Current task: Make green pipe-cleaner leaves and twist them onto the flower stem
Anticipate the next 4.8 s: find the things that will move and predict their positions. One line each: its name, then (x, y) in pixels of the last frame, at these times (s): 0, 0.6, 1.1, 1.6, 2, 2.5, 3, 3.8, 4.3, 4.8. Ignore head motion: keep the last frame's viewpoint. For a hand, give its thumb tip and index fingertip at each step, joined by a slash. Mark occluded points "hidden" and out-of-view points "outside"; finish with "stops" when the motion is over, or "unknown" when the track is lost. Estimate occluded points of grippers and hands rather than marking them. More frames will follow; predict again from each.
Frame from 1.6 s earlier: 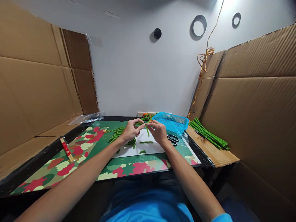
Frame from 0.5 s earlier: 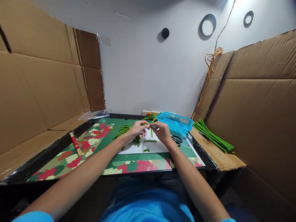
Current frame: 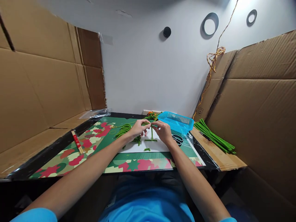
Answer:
left hand: (155, 125)/(151, 125) (154, 124)/(150, 124) (152, 123)/(151, 123) (151, 126)/(152, 124) (154, 121)/(150, 123) (155, 124)/(151, 124) (152, 125)/(152, 124) (147, 118)/(149, 120) stops
right hand: (153, 125)/(150, 124) (153, 124)/(149, 124) (153, 123)/(150, 124) (153, 119)/(153, 127) (153, 123)/(152, 124) (153, 125)/(151, 125) (151, 120)/(152, 127) (151, 122)/(154, 127) (153, 121)/(152, 121) (154, 121)/(156, 124)

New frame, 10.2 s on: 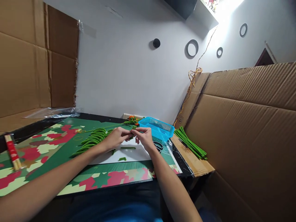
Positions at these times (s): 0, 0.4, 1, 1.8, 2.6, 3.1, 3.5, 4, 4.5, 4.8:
left hand: (134, 136)/(134, 141) (135, 136)/(135, 140) (135, 138)/(134, 138) (136, 135)/(129, 138) (135, 129)/(129, 133) (136, 131)/(131, 137) (135, 130)/(131, 132) (135, 133)/(131, 134) stops

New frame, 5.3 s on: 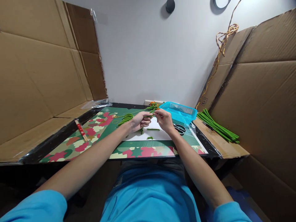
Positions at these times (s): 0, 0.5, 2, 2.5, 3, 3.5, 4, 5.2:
green pipe cleaner: (151, 114) (151, 116) (154, 113) (152, 113) (154, 114) (152, 111) (153, 115) (152, 120)
left hand: (153, 112)/(151, 117) (153, 114)/(150, 116) (159, 119)/(154, 120) (157, 113)/(152, 116) (157, 117)/(156, 118) (153, 112)/(149, 115) (155, 115)/(151, 117) (150, 125)/(149, 126)
right hand: (153, 112)/(153, 116) (154, 113)/(154, 116) (157, 111)/(152, 110) (154, 113)/(153, 116) (155, 111)/(157, 122) (154, 114)/(152, 109) (155, 114)/(153, 115) (152, 118)/(157, 124)

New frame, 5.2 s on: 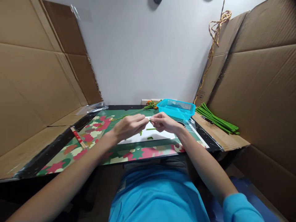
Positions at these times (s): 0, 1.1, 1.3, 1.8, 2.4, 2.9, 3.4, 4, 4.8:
green pipe cleaner: (149, 120) (151, 146) (155, 148) (154, 146) (158, 145) (156, 141) (151, 145) (152, 140) (153, 143)
left hand: (148, 126)/(147, 126) (158, 144)/(157, 152) (156, 144)/(155, 153) (156, 146)/(155, 153) (159, 148)/(153, 155) (158, 139)/(154, 148) (156, 145)/(155, 149) (159, 136)/(157, 143) (160, 139)/(159, 143)
right hand: (149, 118)/(155, 124) (158, 142)/(159, 150) (158, 146)/(157, 154) (158, 141)/(158, 150) (158, 141)/(162, 152) (160, 140)/(158, 145) (158, 139)/(162, 150) (162, 137)/(160, 143) (158, 135)/(162, 145)

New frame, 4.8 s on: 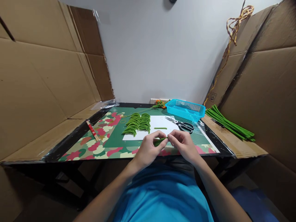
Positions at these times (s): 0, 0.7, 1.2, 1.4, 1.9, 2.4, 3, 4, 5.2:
green pipe cleaner: (161, 141) (164, 136) (163, 136) (163, 135) (163, 134) (165, 135) stops
left hand: (169, 138)/(167, 141) (170, 140)/(164, 145) (170, 140)/(163, 146) (169, 138)/(165, 146) (167, 136)/(161, 145) (168, 137)/(160, 147) (168, 138)/(160, 147) (168, 139)/(161, 150) (167, 138)/(162, 142)
right hand: (168, 134)/(170, 144) (165, 130)/(164, 131) (163, 133)/(163, 132) (162, 133)/(164, 130) (166, 133)/(165, 128) (168, 132)/(166, 127) (169, 132)/(166, 127) (169, 133)/(170, 133) (164, 136)/(165, 134)

